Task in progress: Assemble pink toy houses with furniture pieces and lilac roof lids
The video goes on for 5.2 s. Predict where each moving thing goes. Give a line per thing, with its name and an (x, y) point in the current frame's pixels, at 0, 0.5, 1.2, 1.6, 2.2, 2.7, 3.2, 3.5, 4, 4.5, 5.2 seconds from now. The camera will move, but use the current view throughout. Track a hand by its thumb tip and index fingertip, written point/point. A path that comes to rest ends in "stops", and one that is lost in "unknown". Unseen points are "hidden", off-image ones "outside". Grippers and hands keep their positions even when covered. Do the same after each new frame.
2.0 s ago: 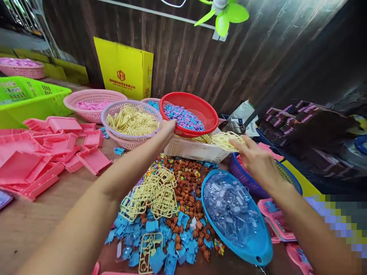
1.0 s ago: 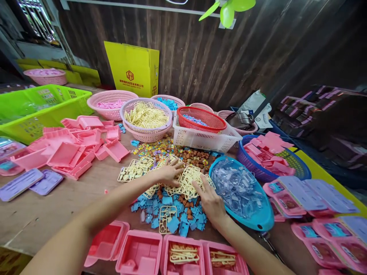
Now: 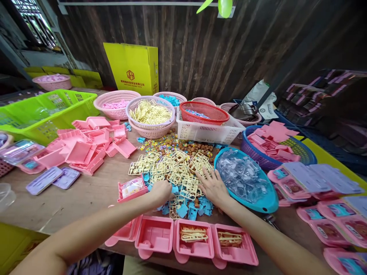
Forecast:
stack of cream furniture frames: hidden hidden (219, 157) (221, 169) (176, 166) (170, 161) (169, 172) (170, 181) (174, 186) (177, 206) (200, 208)
left hand: (172, 196)/(168, 195) (173, 200)/(171, 201) (187, 172)/(182, 176) (192, 165)/(189, 161) (155, 161)/(149, 158) (153, 155)/(151, 158) (135, 185)/(138, 177) (132, 187)/(138, 179) (130, 175)/(129, 180) (174, 201)/(176, 207) (158, 183)/(161, 183)
right hand: (200, 183)/(196, 172) (193, 200)/(185, 186) (218, 155)/(218, 153) (214, 165)/(214, 166) (174, 177)/(172, 177) (172, 163)/(167, 161) (169, 177)/(165, 176) (172, 183)/(165, 180) (177, 188)/(170, 187) (182, 207)/(171, 206) (208, 208)/(199, 192)

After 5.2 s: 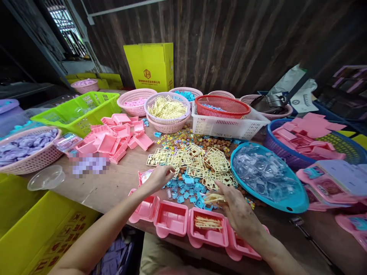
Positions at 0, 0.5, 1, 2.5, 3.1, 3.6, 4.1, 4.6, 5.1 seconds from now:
stack of cream furniture frames: (214, 199) (168, 179) (189, 167) (166, 213) (172, 214) stops
stack of cream furniture frames: hidden hidden hidden hidden hidden hidden (212, 160) (217, 154) (198, 159)
left hand: (173, 173)/(175, 174) (166, 143)/(164, 141) (167, 139)/(164, 138) (165, 217)/(164, 197) (177, 174)/(179, 167) (186, 164)/(186, 157) (190, 161)/(191, 159) (196, 155)/(193, 154) (191, 146)/(196, 152)
right hand: (222, 199)/(213, 183) (177, 179)/(169, 179) (193, 168)/(188, 163) (170, 213)/(163, 200) (218, 167)/(218, 156) (217, 168)/(211, 157) (224, 164)/(213, 157) (223, 147)/(222, 147) (198, 154)/(200, 157)

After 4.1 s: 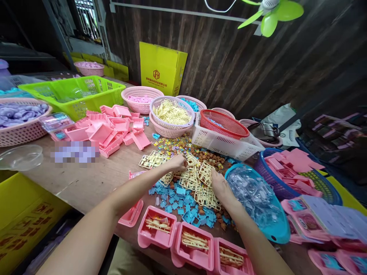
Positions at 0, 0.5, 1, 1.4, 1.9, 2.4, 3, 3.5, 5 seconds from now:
stack of cream furniture frames: (206, 174) (214, 169) (195, 171) (180, 165) (170, 167) (157, 158) (184, 162) (174, 170) (128, 201)
left hand: (185, 171)/(186, 169) (193, 166)/(190, 164) (192, 156)/(194, 163) (170, 153)/(169, 153) (145, 161)/(144, 157) (157, 147)/(159, 148) (161, 141)/(161, 139) (163, 167)/(163, 174) (137, 190)/(136, 197)
right hand: (217, 180)/(208, 171) (221, 164)/(219, 163) (197, 166)/(197, 169) (179, 161)/(180, 159) (173, 169)/(173, 169) (162, 161)/(157, 160) (184, 163)/(183, 163) (175, 172)/(173, 171) (136, 200)/(126, 196)

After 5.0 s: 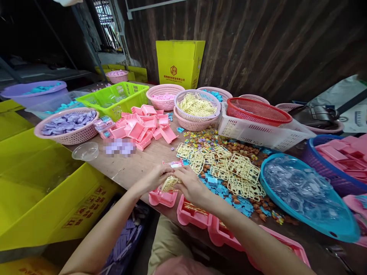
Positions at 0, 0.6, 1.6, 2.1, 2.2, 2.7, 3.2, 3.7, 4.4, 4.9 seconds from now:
stack of cream furniture frames: (170, 183) (161, 179) (163, 184) stops
pink toy house shell: (194, 213) (194, 213) (192, 210) (191, 205) (192, 205) (195, 209) stops
pink toy house shell: (284, 251) (284, 251) (284, 251) (284, 255) (284, 254) (287, 257) (280, 254) (283, 253) (286, 265) (286, 265)
left hand: (177, 175)/(176, 181) (156, 181)/(158, 172) (171, 197)/(176, 180) (215, 230)/(224, 208) (214, 229)/(224, 208) outside/(291, 243) (263, 270)/(284, 237) (264, 260)/(287, 235) (255, 236)/(255, 198) (131, 158)/(126, 148)
right hand: (176, 183)/(168, 179) (167, 180)/(162, 175) (196, 213)/(189, 199) (249, 248)/(259, 226) (249, 244)/(259, 224) (319, 233)/(313, 216) (317, 211)/(316, 209) (362, 230)/outside (327, 211)/(328, 207) (169, 182)/(166, 184)

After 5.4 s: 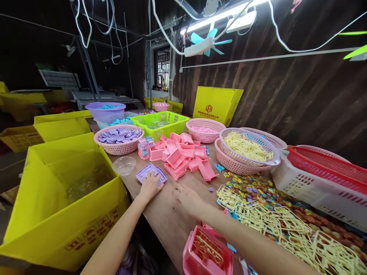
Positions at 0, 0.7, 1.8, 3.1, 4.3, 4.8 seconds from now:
lilac roof lid: (158, 177) (222, 238) hidden hidden hidden hidden
lilac roof lid: (146, 173) outside outside outside outside outside
left hand: (162, 184)/(160, 179) (218, 250)/(209, 233) outside outside outside outside
right hand: (179, 200)/(172, 197) (213, 260)/(217, 198) unknown

